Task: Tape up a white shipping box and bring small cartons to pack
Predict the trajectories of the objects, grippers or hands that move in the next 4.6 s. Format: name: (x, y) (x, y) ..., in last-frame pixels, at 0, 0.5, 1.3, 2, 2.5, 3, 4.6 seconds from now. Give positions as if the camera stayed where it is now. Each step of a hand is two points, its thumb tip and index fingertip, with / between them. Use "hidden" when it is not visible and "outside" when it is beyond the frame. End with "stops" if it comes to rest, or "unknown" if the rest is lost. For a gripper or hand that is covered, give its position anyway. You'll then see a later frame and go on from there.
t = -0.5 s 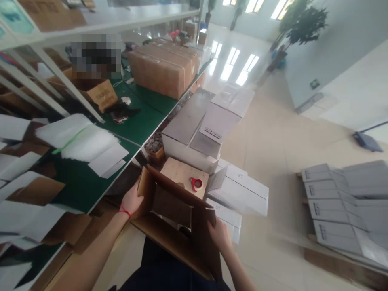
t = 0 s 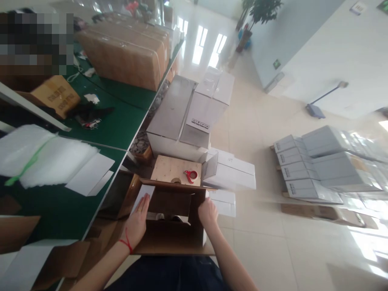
red tape dispenser: (191, 175) (191, 175) (191, 175) (191, 175) (191, 175) (191, 175) (182, 196)
left hand: (139, 217)/(148, 196) (156, 231)/(156, 215) (146, 219)/(147, 224) (144, 212)/(142, 209) (145, 198)/(141, 191) (143, 198)/(142, 194) (144, 199)/(146, 192)
right hand: (206, 204)/(203, 203) (178, 245)/(186, 222) (190, 232)/(192, 238) (189, 191)/(183, 189) (194, 208)/(196, 199) unknown

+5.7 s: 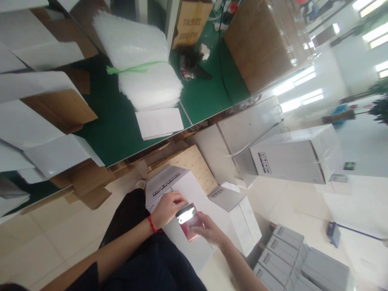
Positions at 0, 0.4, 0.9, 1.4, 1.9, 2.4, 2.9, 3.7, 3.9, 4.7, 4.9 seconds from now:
left hand: (189, 201)/(188, 208) (188, 196)/(185, 200) (179, 203)/(181, 194) (186, 207)/(176, 209) (180, 192)/(172, 192) (188, 197)/(183, 200) (183, 202)/(183, 200) (184, 202)/(182, 205) (188, 200)/(181, 199) (188, 192)/(182, 194) (185, 186)/(180, 191)

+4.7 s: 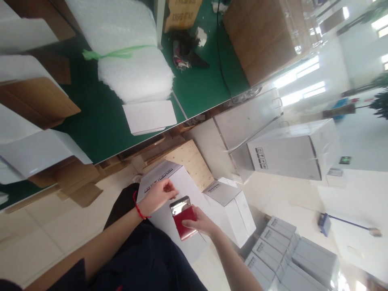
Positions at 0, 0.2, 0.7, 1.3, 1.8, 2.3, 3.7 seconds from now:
white cardboard shipping box: (173, 200) (173, 200) (173, 200) (173, 200) (173, 200) (173, 196) (188, 215)
red tape dispenser: (184, 217) (183, 217) (183, 221) (175, 210) (175, 208) (174, 209) (217, 258)
left hand: (179, 191)/(173, 192) (176, 185)/(172, 190) (148, 153)/(143, 158) (146, 157)/(144, 160) (155, 170)/(153, 172) (153, 176)/(154, 173) (165, 197)/(176, 187)
right hand: (182, 224)/(179, 220) (178, 225)/(179, 218) (177, 223)/(182, 225) (168, 206)/(171, 211) (168, 204)/(170, 209) (166, 205)/(170, 209) (214, 254)/(214, 258)

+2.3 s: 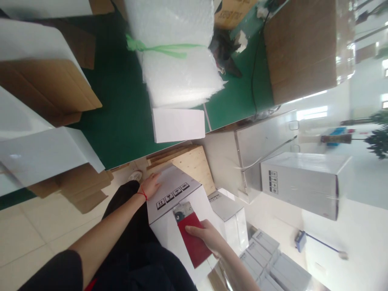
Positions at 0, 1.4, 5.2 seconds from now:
white cardboard shipping box: (179, 206) (199, 236) (191, 244)
red tape dispenser: (192, 234) (225, 289) (216, 269)
left hand: (163, 183)/(165, 180) (181, 217)/(196, 208) (185, 238)/(180, 221)
right hand: (184, 229)/(185, 231) (223, 285)/(222, 288) (212, 268)/(210, 264)

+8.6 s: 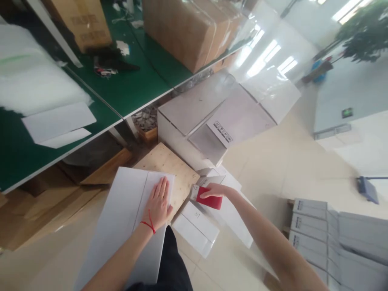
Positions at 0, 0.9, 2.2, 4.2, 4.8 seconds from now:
white cardboard shipping box: (129, 226) (132, 216) (132, 216) (117, 232) (130, 218)
red tape dispenser: (207, 196) (191, 212) (155, 256) (179, 230) (202, 230)
right hand: (201, 198)/(206, 198) (191, 208)/(191, 211) (151, 260)/(160, 259) (168, 229)/(177, 230) (194, 228)/(201, 230)

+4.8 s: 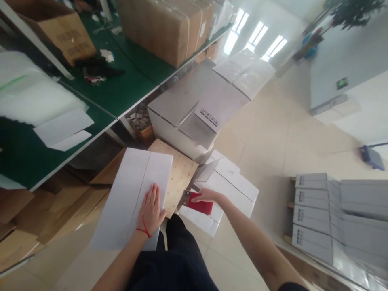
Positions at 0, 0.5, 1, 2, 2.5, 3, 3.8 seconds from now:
red tape dispenser: (198, 203) (178, 200) (192, 219) (175, 245) (175, 240) (172, 243) (171, 242)
left hand: (162, 207)/(159, 188) (173, 203)/(175, 190) (186, 204)/(184, 202) (69, 226)/(72, 229) (57, 218)/(57, 223) (103, 216)/(98, 217) (105, 209)/(122, 206)
right hand: (192, 201)/(198, 203) (178, 198)/(180, 197) (191, 214)/(194, 218) (170, 244)/(176, 247) (169, 238)/(174, 241) (162, 239)/(173, 243) (159, 240)/(171, 243)

